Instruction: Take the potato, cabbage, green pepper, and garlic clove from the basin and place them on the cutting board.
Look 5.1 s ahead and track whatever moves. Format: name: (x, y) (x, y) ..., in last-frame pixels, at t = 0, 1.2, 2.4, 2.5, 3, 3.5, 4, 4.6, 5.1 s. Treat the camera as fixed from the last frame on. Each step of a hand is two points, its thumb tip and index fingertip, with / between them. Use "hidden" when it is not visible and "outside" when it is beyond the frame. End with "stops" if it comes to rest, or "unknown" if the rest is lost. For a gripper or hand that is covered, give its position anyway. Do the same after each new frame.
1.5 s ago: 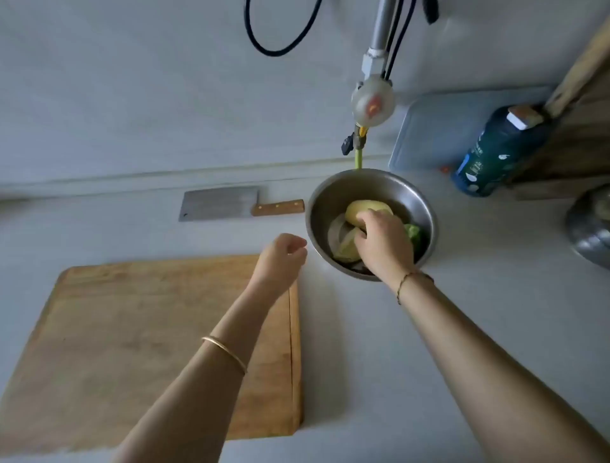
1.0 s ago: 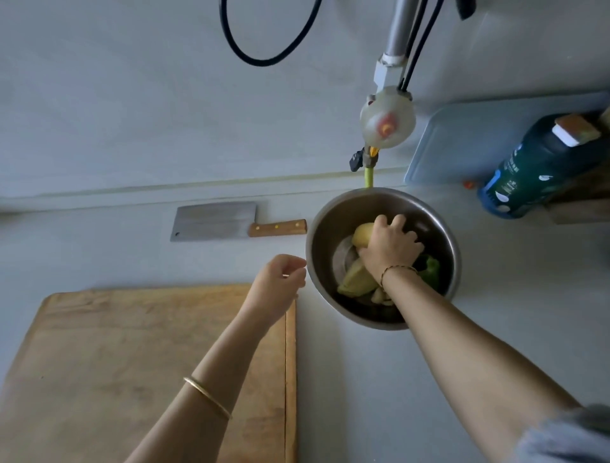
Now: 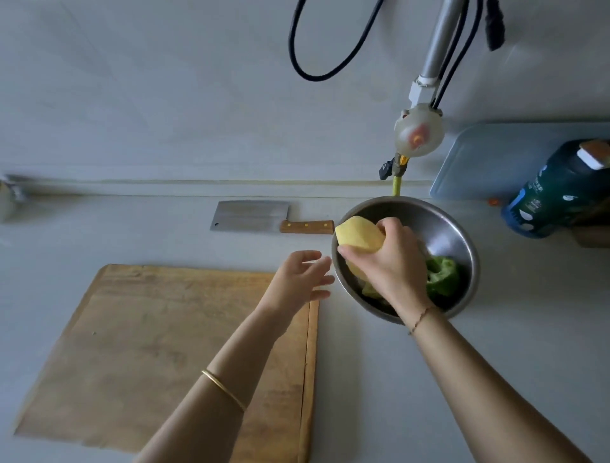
peeled potato: (360, 235) (120, 292) (119, 299) stops
pale cabbage wedge: (367, 284) (367, 284) (376, 278) (371, 282) (355, 295) (355, 271) (255, 290) (209, 315) (253, 306)
stainless steel basin: (405, 259) (405, 259) (405, 259) (401, 260) (386, 271) stops
left hand: (327, 257)/(322, 255) (133, 307)/(111, 285) (352, 274)/(328, 243) (352, 272)/(332, 243) (328, 285)/(320, 256) (319, 268)/(305, 244) (246, 280)/(259, 293) (204, 314)/(211, 311) (240, 305)/(238, 293)
right hand: (339, 246)/(374, 229) (132, 291)/(135, 300) (380, 282)/(384, 254) (371, 286)/(375, 258) (360, 298)/(350, 277) (342, 281)/(352, 262) (236, 310)/(243, 255) (205, 313)/(209, 301) (253, 296)/(266, 280)

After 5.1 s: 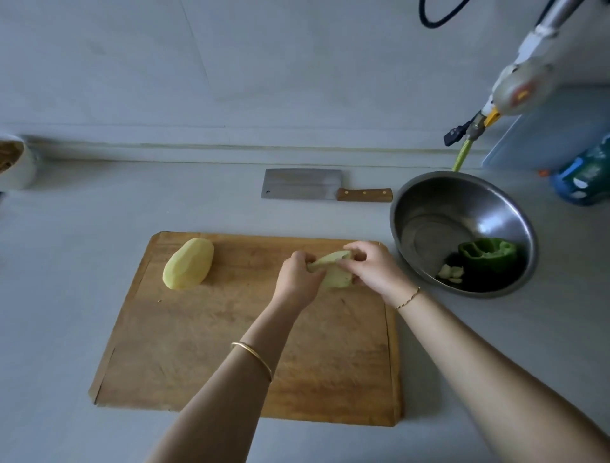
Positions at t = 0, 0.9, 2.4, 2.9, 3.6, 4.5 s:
green pepper half: (489, 257) (460, 255) (471, 217) (408, 236) (327, 327) (331, 335)
peeled garlic cloves: (451, 273) (451, 273) hidden (350, 293) hidden (219, 348)
stainless steel basin: (463, 234) (463, 234) (463, 234) (463, 234) (463, 234) (473, 222)
left hand: (321, 268)/(312, 257) (459, 258)/(453, 244) (460, 270)/(459, 266) (366, 302)/(367, 297) (229, 333)/(228, 329) (318, 296)/(318, 273)
right hand: (336, 258)/(342, 244) (472, 264)/(492, 240) (483, 227)/(515, 177) (409, 256)/(436, 194) (303, 356)/(335, 292) (418, 286)/(444, 265)

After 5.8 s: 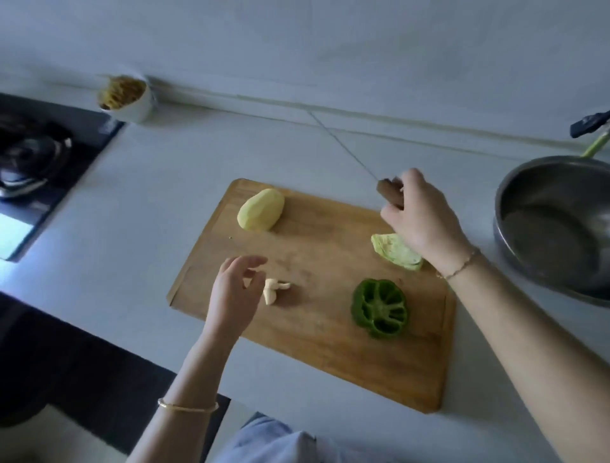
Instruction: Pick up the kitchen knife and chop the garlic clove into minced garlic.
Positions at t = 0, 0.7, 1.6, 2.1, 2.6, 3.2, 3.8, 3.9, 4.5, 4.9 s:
peeled garlic cloves: (274, 289) hidden (230, 290) (239, 293) (231, 292) (212, 288) (205, 289) (206, 288) (208, 287) (201, 289)
cleaver with wooden handle: (356, 158) (310, 274) (244, 277) (239, 268) (232, 266) (221, 264) (209, 259) (208, 258) (208, 256) (210, 254)
left hand: (260, 270)/(267, 258) (271, 292)/(268, 290) (220, 295)/(230, 272) (241, 292)/(243, 282) (223, 296)/(226, 282) (218, 291)/(212, 273) (208, 289)/(201, 293) (208, 289)/(200, 294) (209, 289)/(202, 294) (202, 289)/(196, 296)
right hand: (388, 200)/(395, 188) (288, 332)/(300, 317) (248, 336)/(251, 320) (244, 326)/(248, 310) (235, 323)/(240, 308) (220, 316)/(228, 303) (202, 302)/(208, 303) (202, 301)/(207, 303) (203, 293)/(205, 304) (201, 292)/(207, 300)

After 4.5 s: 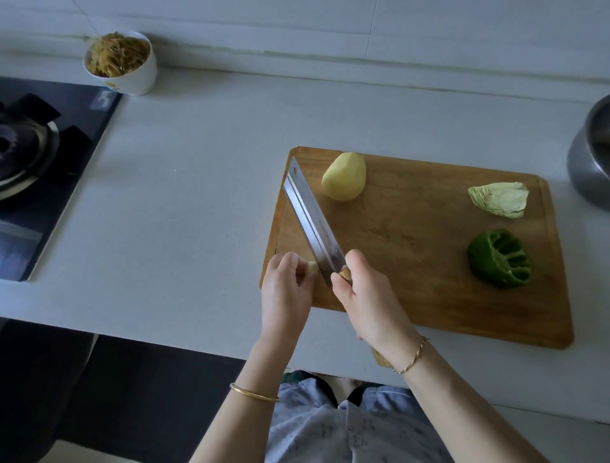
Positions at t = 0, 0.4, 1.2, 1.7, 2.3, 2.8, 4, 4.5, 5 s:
cleaver with wooden handle: (318, 230) (313, 228) (313, 230) (309, 229) (310, 230) (303, 227) (313, 230) (312, 233) (309, 229)
left hand: (310, 269)/(307, 275) (305, 269)/(303, 278) (301, 270)/(299, 275) (299, 268)/(298, 275) stops
right hand: (331, 270)/(344, 281) (323, 271)/(334, 277) (329, 276)/(343, 291) (323, 278)/(334, 286) (323, 277)/(337, 285) (317, 269)/(330, 281) (325, 271)/(332, 284) (325, 273)/(334, 288) (326, 271)/(340, 286)

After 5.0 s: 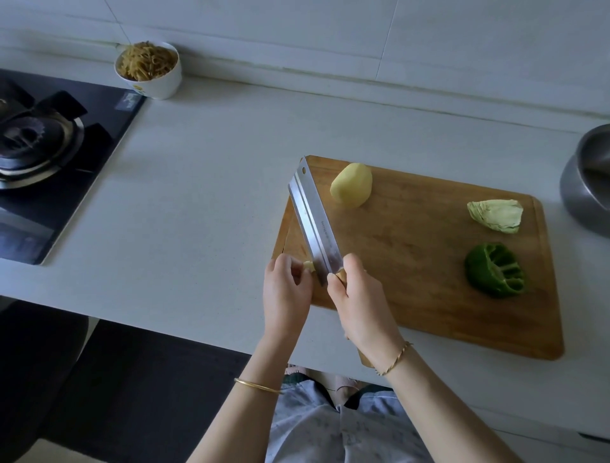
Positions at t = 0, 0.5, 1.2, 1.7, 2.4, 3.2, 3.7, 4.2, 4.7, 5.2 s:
cleaver with wooden handle: (318, 228) (311, 222) (317, 226) (305, 223) (324, 228) (317, 231) (311, 225) (311, 228) (319, 231) (320, 235)
right hand: (332, 269)/(345, 283) (322, 261)/(331, 270) (327, 268)/(346, 284) (315, 265)/(329, 274) (331, 268)/(342, 281) (328, 273)/(345, 290) (320, 269)/(336, 282) (318, 267)/(332, 279) (326, 271)/(340, 286) (328, 274)/(343, 287)

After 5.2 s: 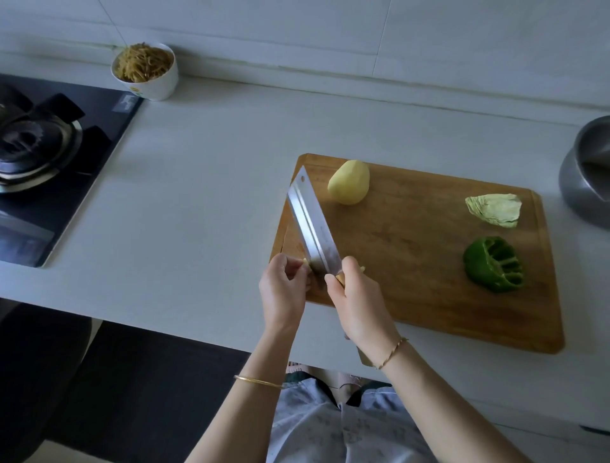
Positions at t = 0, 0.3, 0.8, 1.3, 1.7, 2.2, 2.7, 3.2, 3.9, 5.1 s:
peeled garlic cloves: (306, 262) (306, 262) (309, 263) (311, 264) (309, 263) (310, 262) (308, 262) (308, 262) (310, 262) (320, 264)
cleaver with wooden handle: (317, 232) (318, 226) (318, 231) (320, 230) (317, 230) (313, 230) (310, 228) (308, 226) (310, 229) (343, 216)
right hand: (327, 271)/(342, 284) (327, 268)/(345, 284) (328, 274)/(344, 287) (331, 276)/(347, 291) (327, 278)/(343, 290) (322, 276)/(336, 286) (318, 274)/(332, 284) (315, 271)/(329, 279) (318, 274)/(332, 282) (357, 257)/(376, 274)

